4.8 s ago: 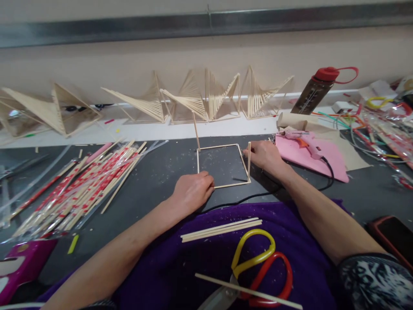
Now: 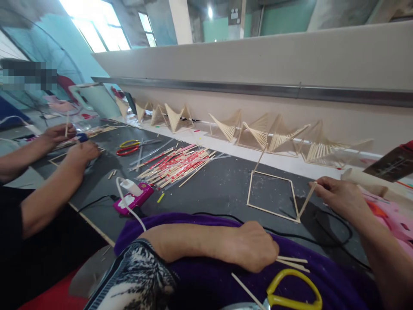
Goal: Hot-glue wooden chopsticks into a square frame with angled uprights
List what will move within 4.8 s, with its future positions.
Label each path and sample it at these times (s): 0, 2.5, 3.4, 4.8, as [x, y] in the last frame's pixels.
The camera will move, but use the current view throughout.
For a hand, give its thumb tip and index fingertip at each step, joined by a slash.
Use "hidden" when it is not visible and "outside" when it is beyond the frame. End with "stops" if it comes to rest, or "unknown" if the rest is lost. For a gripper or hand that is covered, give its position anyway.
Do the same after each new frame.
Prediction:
pair of short wooden chopsticks: [284, 260] [298, 164] [275, 152] [295, 173]
long wooden chopstick: [285, 264] [303, 160] outside [359, 171]
left hand: [265, 260]/[268, 256] [308, 179]/[306, 176] [282, 152]/[277, 155] [304, 186]/[296, 185]
right hand: [312, 184]/[316, 191] [307, 208]/[308, 206] [356, 175]/[349, 167] [333, 181]/[337, 182]

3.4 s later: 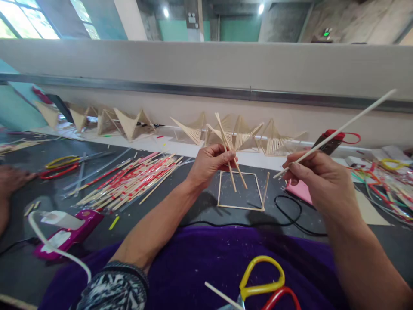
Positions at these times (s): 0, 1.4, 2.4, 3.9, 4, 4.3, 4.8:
pair of short wooden chopsticks: [230, 153] [250, 168] [263, 179] [224, 200] [223, 200] [221, 197] [207, 170]
long wooden chopstick: [336, 133] [296, 156] [272, 148] [265, 176] [243, 192] [233, 206] [204, 236]
long wooden chopstick: [229, 300] [229, 300] [229, 300] [261, 200] [243, 215] [234, 231] [211, 251]
left hand: [237, 153]/[234, 156] [259, 181]/[253, 181] [264, 196]/[263, 197] [230, 185]/[231, 190] [232, 191]/[233, 190] [227, 190]/[231, 184] [210, 167]/[213, 161]
right hand: [291, 165]/[288, 159] [278, 172]/[281, 173] [262, 188]/[260, 185] [258, 192]/[260, 195] [239, 203]/[246, 211] [228, 219]/[234, 224] [219, 259]/[221, 260]

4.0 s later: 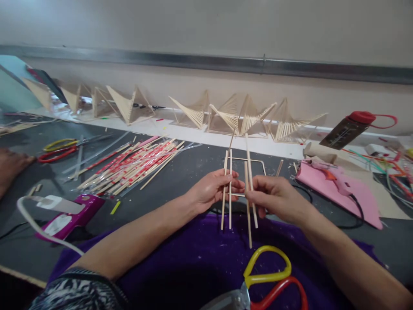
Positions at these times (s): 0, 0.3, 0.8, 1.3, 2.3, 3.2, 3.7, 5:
pair of short wooden chopsticks: [227, 189] [225, 185] [210, 156] [260, 134] [281, 137] [254, 129] [257, 135] [256, 134]
long wooden chopstick: [251, 181] [238, 196] [207, 224] [220, 227] stops
long wooden chopstick: [248, 205] [238, 220] [213, 238] stops
left hand: [237, 179]/[239, 178] [232, 178]/[236, 172] [213, 152]/[217, 146] [275, 150]/[282, 139] [290, 157]/[294, 155] [263, 137]/[262, 137] [265, 142]/[264, 142] [264, 142]/[262, 140]
right hand: [246, 193]/[253, 202] [233, 209]/[239, 214] [222, 247]/[224, 248] [264, 183]/[263, 176] [272, 173]/[276, 181] [304, 149]/[298, 150] [338, 142]/[329, 144] [340, 180]/[344, 185]

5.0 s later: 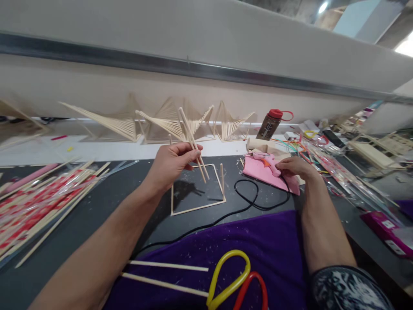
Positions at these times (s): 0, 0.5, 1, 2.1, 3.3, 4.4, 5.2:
pink hot glue gun: [266, 160] [266, 159] [270, 143] [225, 151] [218, 157] stops
right hand: [275, 167]/[278, 170] [270, 164]/[275, 168] [276, 151]/[276, 151] [239, 153]/[247, 162] [234, 158]/[241, 165] stops

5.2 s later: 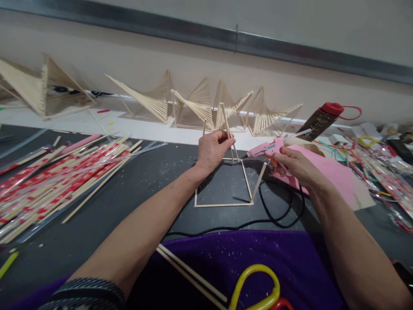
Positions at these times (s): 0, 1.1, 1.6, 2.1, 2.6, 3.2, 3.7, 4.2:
right hand: [271, 153]/[277, 164] [269, 155]/[275, 165] [268, 154]/[274, 163] [265, 155]/[272, 164] [266, 155]/[270, 163] stops

